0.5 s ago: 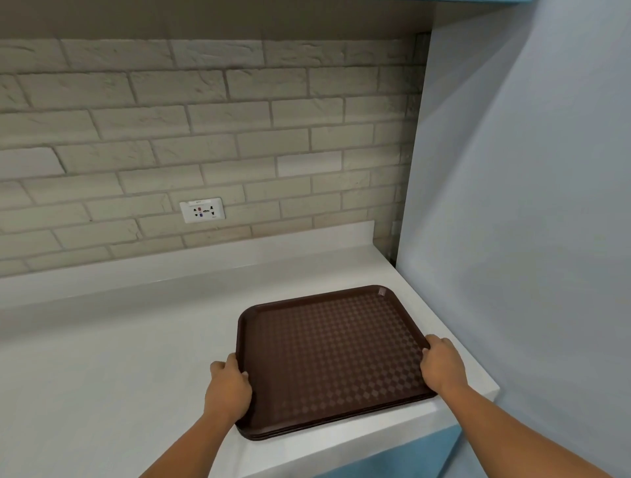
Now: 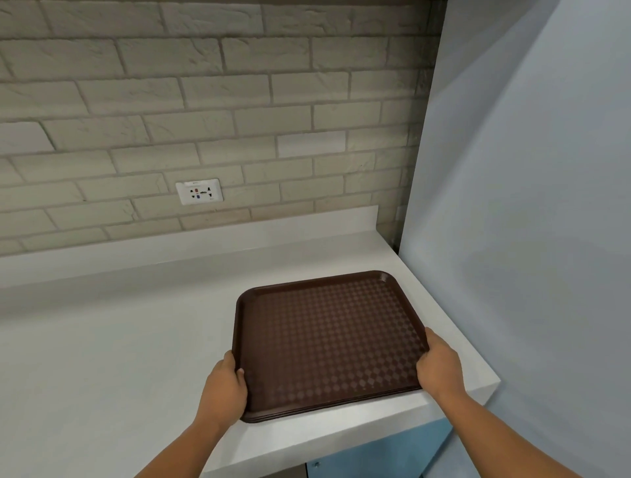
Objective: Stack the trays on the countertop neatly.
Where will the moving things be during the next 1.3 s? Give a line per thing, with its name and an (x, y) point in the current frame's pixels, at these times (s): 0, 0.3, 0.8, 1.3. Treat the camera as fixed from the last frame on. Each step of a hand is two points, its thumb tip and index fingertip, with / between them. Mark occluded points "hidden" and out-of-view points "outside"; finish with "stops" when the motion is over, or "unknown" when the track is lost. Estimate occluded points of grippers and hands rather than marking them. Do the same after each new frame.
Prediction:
stack of brown plastic trays: (328, 342) (330, 323) (328, 288) (320, 270)
left hand: (238, 366)/(240, 359) (243, 344)/(247, 342) (257, 305)/(261, 303) (262, 288)/(267, 275)
right hand: (425, 345)/(412, 337) (422, 334)/(411, 324) (414, 296)/(412, 277) (403, 272)/(402, 255)

